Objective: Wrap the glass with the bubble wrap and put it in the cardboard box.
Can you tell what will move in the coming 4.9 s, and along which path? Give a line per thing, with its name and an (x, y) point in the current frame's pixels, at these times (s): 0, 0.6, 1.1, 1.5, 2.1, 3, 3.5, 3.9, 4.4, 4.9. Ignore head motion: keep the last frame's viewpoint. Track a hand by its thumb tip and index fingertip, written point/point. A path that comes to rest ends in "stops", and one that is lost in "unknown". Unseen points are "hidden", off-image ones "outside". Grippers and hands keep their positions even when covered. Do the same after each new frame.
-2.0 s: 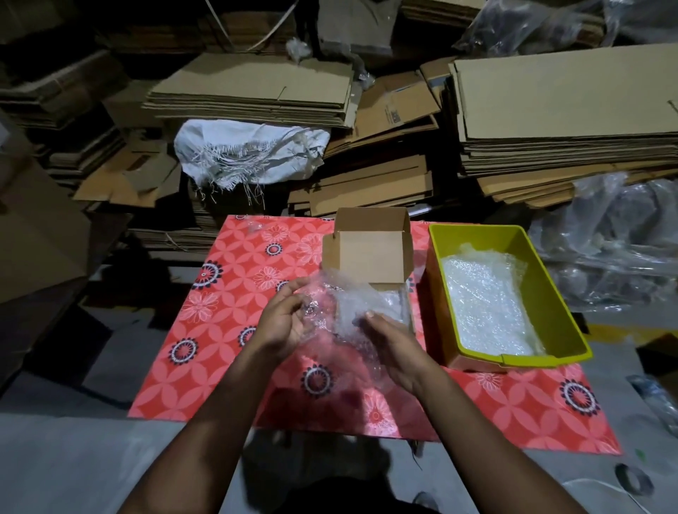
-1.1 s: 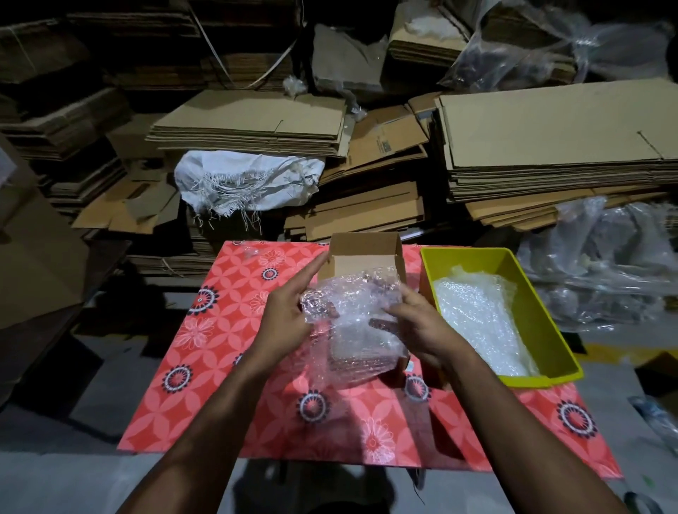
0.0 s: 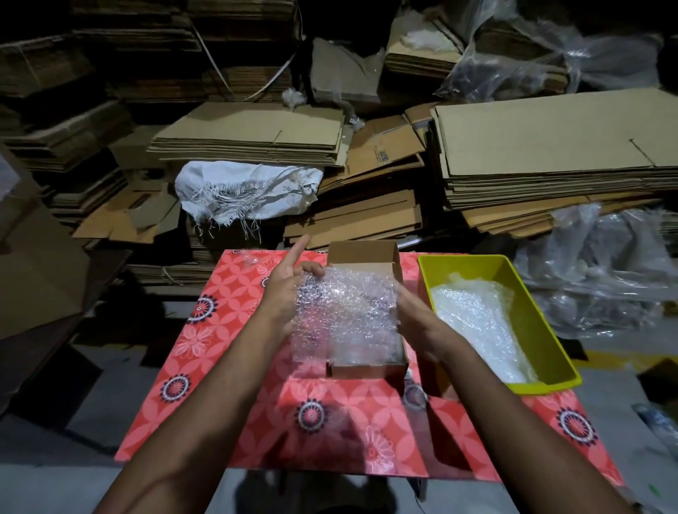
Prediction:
clear bubble wrap sheet: (345, 316) (366, 312) (368, 309) (368, 321) (367, 308) (365, 309) (362, 308) (360, 312) (353, 311) (355, 308)
left hand: (308, 271)/(307, 240) (327, 281)/(335, 288) (337, 292)/(340, 278) (330, 286)/(348, 288) (346, 306)/(327, 276) (339, 315)/(336, 299) (351, 319)/(349, 307) (350, 314)/(348, 313) (333, 306)/(331, 303) (330, 307)/(331, 303)
right hand: (379, 296)/(371, 282) (382, 280)/(377, 294) (391, 298)/(387, 287) (397, 309)/(391, 297) (377, 325)/(398, 317) (383, 312)/(387, 299) (369, 304)/(377, 292) (368, 310)/(369, 309) (372, 322)/(374, 313) (385, 318)/(379, 305)

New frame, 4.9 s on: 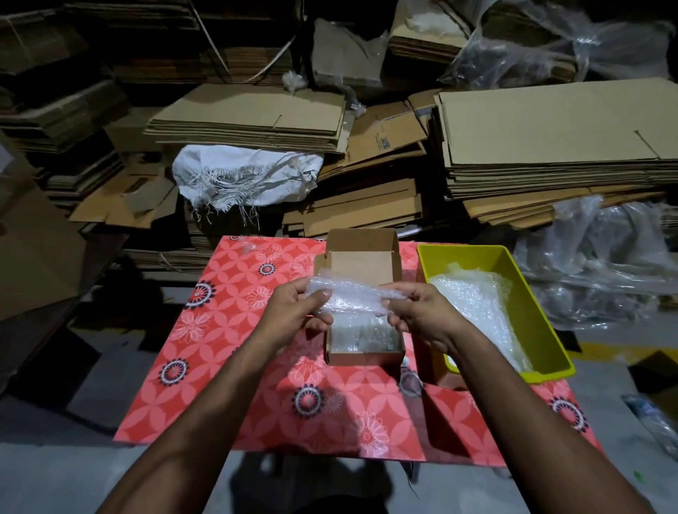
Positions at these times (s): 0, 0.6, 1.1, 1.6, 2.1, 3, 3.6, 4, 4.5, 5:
clear bubble wrap sheet: (354, 296) (359, 309) (362, 321) (370, 335) (393, 338) (386, 320) (388, 319) (387, 322) (386, 325) (386, 328)
left hand: (328, 294)/(329, 290) (336, 304)/(321, 314) (364, 320)/(362, 314) (362, 323)/(362, 315) (356, 330)/(361, 325) (371, 344)/(374, 327) (370, 347)/(372, 331) (371, 345)/(373, 330) stops
right hand: (383, 306)/(377, 293) (381, 306)/(390, 306) (375, 308)/(379, 291) (374, 327)/(379, 331) (394, 345)/(402, 337) (388, 337)/(385, 327) (382, 320)/(391, 322) (390, 332)/(392, 329) (384, 336)/(390, 320) (383, 355)/(394, 331)

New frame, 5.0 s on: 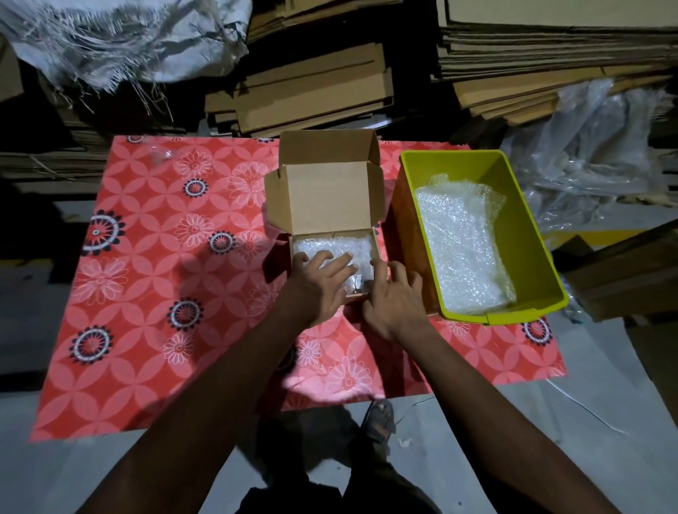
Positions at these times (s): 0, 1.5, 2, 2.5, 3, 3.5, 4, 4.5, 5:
clear bubble wrap sheet: (464, 246) (464, 246) (464, 246) (464, 246) (454, 242) (464, 245) (469, 243) (399, 220) (406, 244)
left hand: (343, 287)/(352, 267) (338, 285)/(349, 268) (339, 288)/(349, 268) (336, 292)/(343, 264) (357, 288)/(353, 263) (366, 289)/(359, 260) (470, 259)/(457, 254) (356, 199)/(359, 202) (384, 193)/(376, 195)
right hand: (366, 300)/(374, 267) (364, 262)/(367, 221) (372, 288)/(375, 241) (448, 233)/(447, 213) (456, 278)/(459, 265) (467, 251)/(480, 251) (462, 246)/(485, 226) (497, 228)/(502, 232) (418, 225)/(402, 199)

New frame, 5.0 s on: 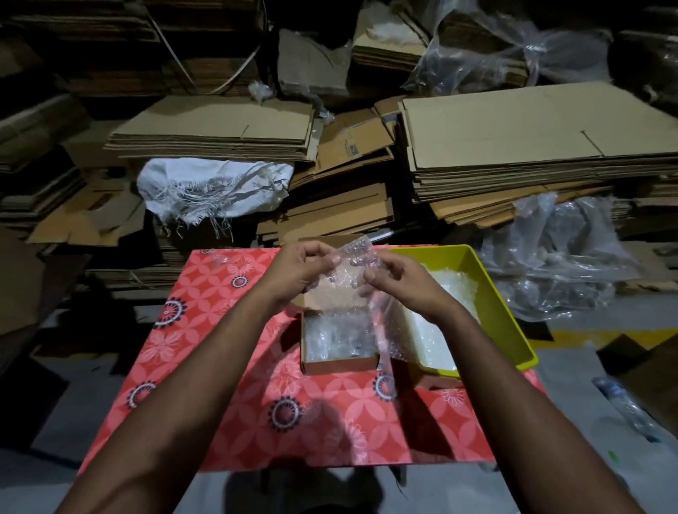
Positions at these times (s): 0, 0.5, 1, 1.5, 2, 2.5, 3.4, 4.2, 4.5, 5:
clear bubble wrap sheet: (360, 291) (324, 276) (312, 287) (325, 280) (315, 270) (327, 271) (336, 272) (343, 276) (337, 278) (333, 283)
left hand: (341, 259)/(337, 261) (309, 246)/(307, 234) (294, 254)/(289, 235) (277, 272)/(302, 270) (267, 251)/(288, 252) (312, 270)/(300, 249) (323, 275)/(297, 224) (333, 265)/(328, 278) (323, 274)/(307, 252) (326, 272)/(320, 271)
right hand: (360, 275)/(354, 263) (345, 263)/(341, 253) (327, 273)/(318, 250) (353, 269)/(330, 267) (347, 237)/(325, 288) (345, 241)/(334, 258) (338, 271)/(342, 279) (344, 289)/(347, 262) (342, 284)/(342, 273) (342, 310)/(336, 278)

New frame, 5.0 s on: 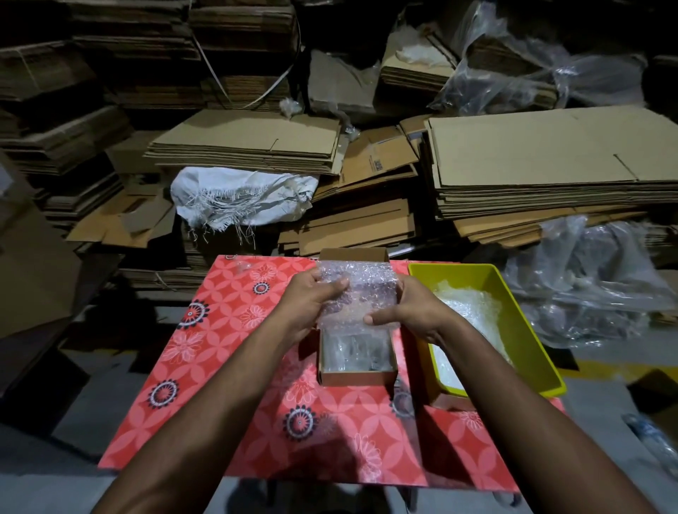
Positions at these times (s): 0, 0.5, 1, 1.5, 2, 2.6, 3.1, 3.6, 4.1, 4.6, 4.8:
clear bubble wrap sheet: (358, 295) (358, 297) (361, 275) (356, 274) (365, 288) (357, 283) (366, 281) (365, 285) (367, 291) (364, 296) (364, 300)
left hand: (351, 283)/(345, 282) (337, 268)/(344, 280) (342, 258)/(346, 258) (348, 271)/(345, 272) (346, 282)/(347, 269) (331, 270)/(337, 248) (350, 284)/(346, 272) (352, 289)/(350, 275) (336, 288)/(348, 282) (351, 304)/(345, 279) (343, 304)/(346, 295)
right hand: (365, 322)/(360, 290) (374, 274)/(363, 282) (378, 252)/(369, 263) (369, 264)/(366, 273) (375, 283)/(370, 276) (390, 284)/(368, 256) (402, 267)/(401, 258) (372, 289)/(368, 275) (383, 296)/(378, 285) (373, 303)/(380, 285) (376, 304)/(375, 294)

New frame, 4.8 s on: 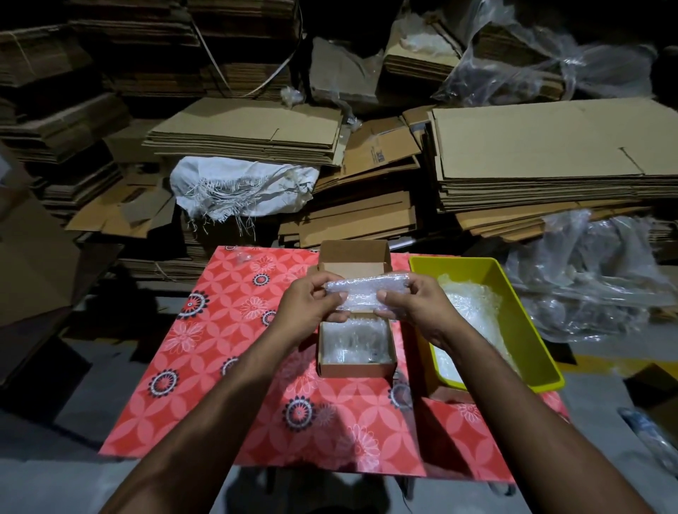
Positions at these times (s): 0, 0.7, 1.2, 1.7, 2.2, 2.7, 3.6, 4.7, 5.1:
clear bubble wrap sheet: (364, 293) (367, 319) (354, 351) (354, 360) (352, 361) (351, 361) (341, 359) (342, 362) (352, 363)
left hand: (343, 297)/(346, 287) (352, 321)/(347, 306) (339, 354)/(340, 347) (336, 359)/(340, 353) (337, 365)/(335, 367) (328, 364)/(335, 368) (331, 359)/(333, 361) (320, 350)/(340, 343) (335, 362)/(342, 339)
right hand: (377, 297)/(376, 287) (383, 323)/(378, 307) (375, 351)/(366, 343) (377, 354)/(364, 351) (369, 369)/(365, 358) (377, 366)/(372, 368) (353, 381)/(348, 367) (331, 395)/(343, 374) (375, 371)/(371, 362)

